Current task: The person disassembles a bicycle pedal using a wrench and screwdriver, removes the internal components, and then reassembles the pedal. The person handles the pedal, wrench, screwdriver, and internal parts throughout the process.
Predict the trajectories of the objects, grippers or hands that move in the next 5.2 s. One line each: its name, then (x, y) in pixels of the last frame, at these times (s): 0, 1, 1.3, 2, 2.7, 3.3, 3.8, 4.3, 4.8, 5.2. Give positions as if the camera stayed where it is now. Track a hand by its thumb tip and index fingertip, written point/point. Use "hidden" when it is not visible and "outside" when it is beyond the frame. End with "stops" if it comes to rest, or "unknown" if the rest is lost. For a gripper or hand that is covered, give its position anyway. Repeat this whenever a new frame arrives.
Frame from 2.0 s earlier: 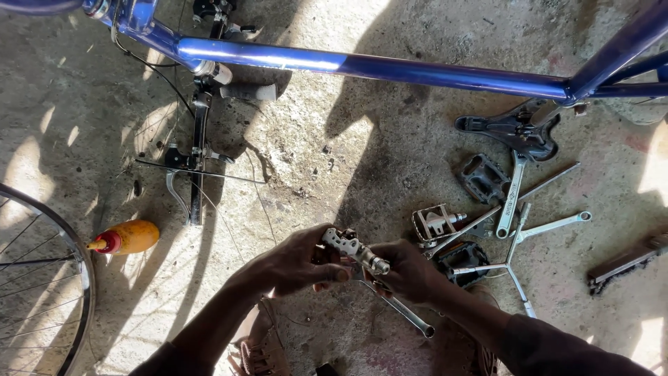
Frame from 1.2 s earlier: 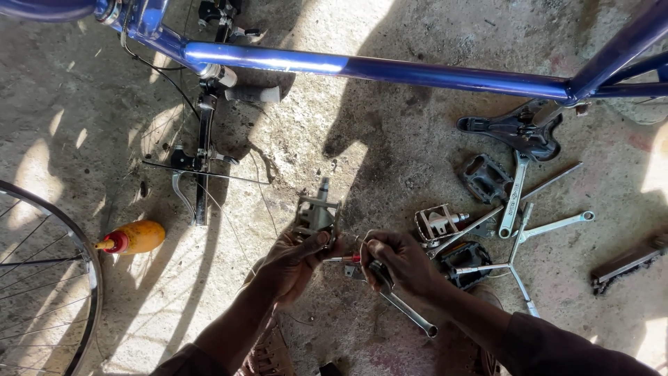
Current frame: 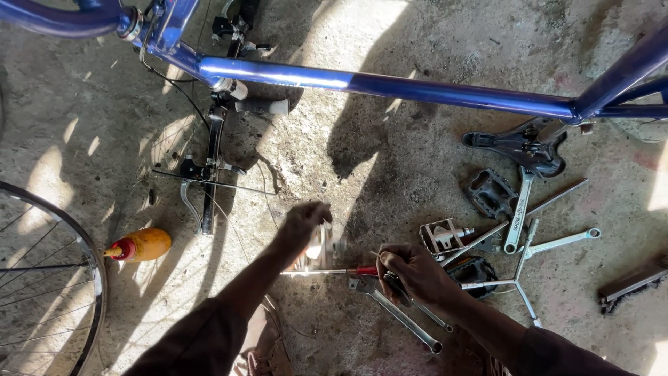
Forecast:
silver metal bicycle pedal: (316, 242) (365, 259) (365, 274) (334, 253) (334, 249) (344, 283) (356, 276) (340, 288) (358, 265) (354, 276)
black folding hex key multi-tool: (395, 282) (412, 252) (417, 260) (380, 316) (386, 319) (384, 306) (409, 305) (389, 292) (405, 295) (408, 297)
left hand: (326, 208)/(329, 222) (326, 220)/(359, 225) (336, 230)/(377, 253) (322, 230)/(324, 236) (341, 240)/(326, 235) (345, 251)/(347, 257) (344, 269)/(364, 262) (332, 258)/(351, 275) (335, 274)/(356, 237) (351, 296)/(361, 251)
right hand: (382, 259)/(386, 280) (380, 261)/(381, 244) (380, 271)/(376, 254) (359, 283)/(362, 309) (368, 276)/(369, 305) (369, 309)/(366, 313) (390, 283)/(397, 308) (379, 283)/(387, 293) (395, 279)/(401, 302) (391, 289)/(401, 308)

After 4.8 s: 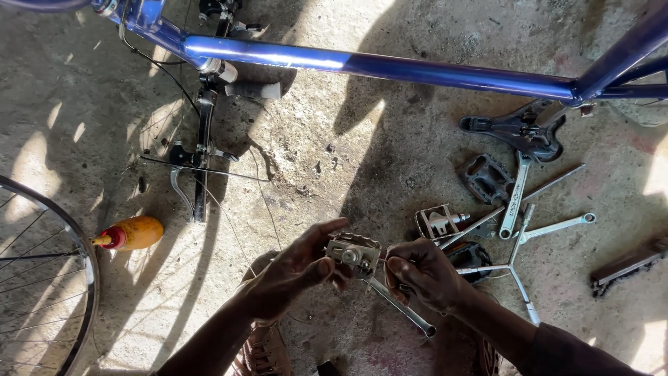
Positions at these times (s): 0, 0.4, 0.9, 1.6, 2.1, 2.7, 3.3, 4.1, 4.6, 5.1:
silver metal bicycle pedal: (353, 255) (349, 265) (341, 276) (348, 261) (352, 264) (319, 243) (320, 255) (317, 261) (326, 266) (334, 269)
black folding hex key multi-tool: (401, 284) (403, 286) (406, 284) (390, 272) (390, 279) (422, 254) (404, 272) (375, 307) (376, 316) (379, 321)
left hand: (328, 265)/(351, 225) (345, 286)/(355, 240) (354, 302)/(355, 240) (347, 272)/(353, 261) (350, 278)/(360, 269) (300, 236)/(321, 236) (310, 249)/(317, 235) (288, 227)/(317, 235) (305, 232)/(323, 238) (323, 243)/(339, 253)
right hand: (390, 268)/(397, 291) (386, 278)/(397, 297) (386, 286)/(400, 298) (367, 310)/(359, 225) (357, 307)/(355, 235) (423, 212)/(402, 228) (407, 238)/(393, 250) (361, 287)/(360, 303) (357, 284)/(366, 303) (357, 295)/(368, 314)

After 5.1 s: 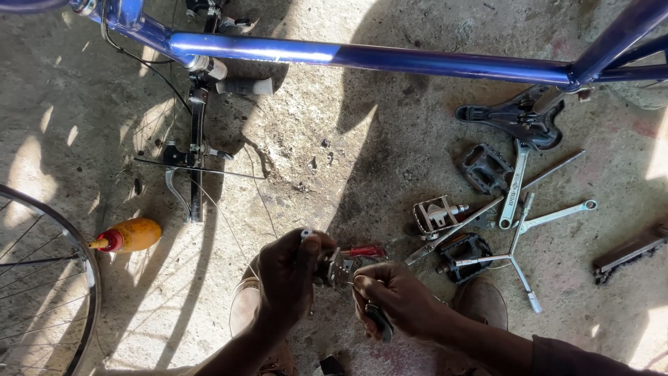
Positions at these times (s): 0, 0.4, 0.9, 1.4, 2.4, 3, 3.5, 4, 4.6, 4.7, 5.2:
silver metal bicycle pedal: (329, 265) (332, 280) (336, 266) (345, 269) (349, 258) (356, 242) (347, 243) (387, 146) (386, 158) (373, 177) (370, 207)
black folding hex key multi-tool: (377, 316) (384, 308) (387, 274) (406, 292) (408, 289) (415, 270) (396, 267) (433, 174) (416, 151) (410, 167) (406, 231)
left hand: (316, 240)/(334, 249) (332, 256)/(343, 246) (325, 247)/(345, 270) (341, 284)/(349, 264) (331, 262)/(353, 261) (353, 275)/(346, 208) (346, 208)/(350, 229) (342, 203)/(339, 188) (354, 192)/(347, 169) (365, 195)/(351, 157) (362, 219)/(357, 183)
right hand: (354, 291)/(365, 309) (361, 306)/(377, 321) (371, 265)/(370, 266) (382, 268)/(397, 288) (388, 272)/(402, 291) (394, 239)/(406, 267) (384, 260)/(396, 269) (422, 141)/(420, 165) (399, 153)/(409, 150) (395, 172)/(402, 164) (392, 198)/(399, 194)

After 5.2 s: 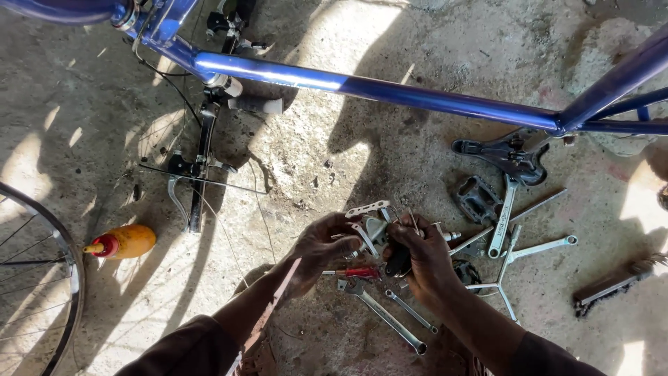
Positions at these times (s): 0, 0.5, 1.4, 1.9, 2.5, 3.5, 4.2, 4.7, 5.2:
silver metal bicycle pedal: (366, 229) (345, 244) (337, 251) (314, 245) (323, 243) (329, 251) (332, 276) (327, 273) (313, 256)
black folding hex key multi-tool: (399, 254) (375, 272) (383, 275) (373, 295) (369, 310) (379, 311) (379, 300) (393, 268) (385, 271)
left hand: (360, 240)/(356, 206) (335, 234)/(339, 223) (310, 227)/(344, 231) (284, 216)/(320, 227) (313, 230)/(313, 231) (332, 253)/(323, 237) (330, 256)/(347, 264) (324, 253)/(337, 266) (327, 267)/(318, 259)
right hand: (388, 221)/(393, 218) (345, 280)/(358, 268) (366, 263)/(364, 257) (371, 261)/(357, 271) (355, 275)/(350, 296) (363, 266)/(361, 290) (361, 284)/(365, 304) (375, 258)/(379, 278) (369, 265)/(367, 254)

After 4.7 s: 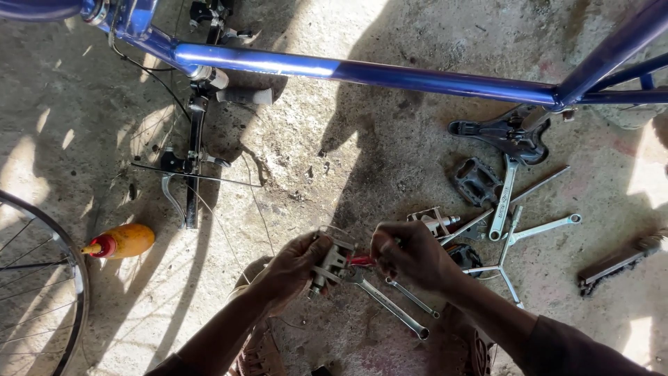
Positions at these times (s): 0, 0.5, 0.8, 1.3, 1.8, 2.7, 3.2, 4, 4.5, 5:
silver metal bicycle pedal: (329, 260) (313, 244) (313, 243) (315, 244) (315, 245) (319, 271) (335, 261) (335, 262) (323, 262) (307, 255)
black folding hex key multi-tool: (395, 254) (386, 257) (376, 282) (376, 287) (376, 287) (387, 283) (393, 281) (382, 264) (370, 226) (365, 213)
left hand: (324, 240)/(338, 253) (327, 254)/(318, 247) (325, 254)/(318, 232) (323, 252)/(326, 235) (325, 253)/(326, 235) (325, 261)/(332, 264) (323, 281)/(340, 231) (342, 274)/(348, 248) (329, 246)/(327, 241) (310, 240)/(309, 236)
right hand: (375, 244)/(380, 264) (369, 251)/(367, 240) (359, 264)/(353, 262) (359, 270)/(350, 266) (360, 269)/(353, 266) (366, 281)/(366, 277) (380, 288)/(370, 273) (363, 277)/(365, 269) (360, 241)/(362, 222) (364, 222)/(361, 203)

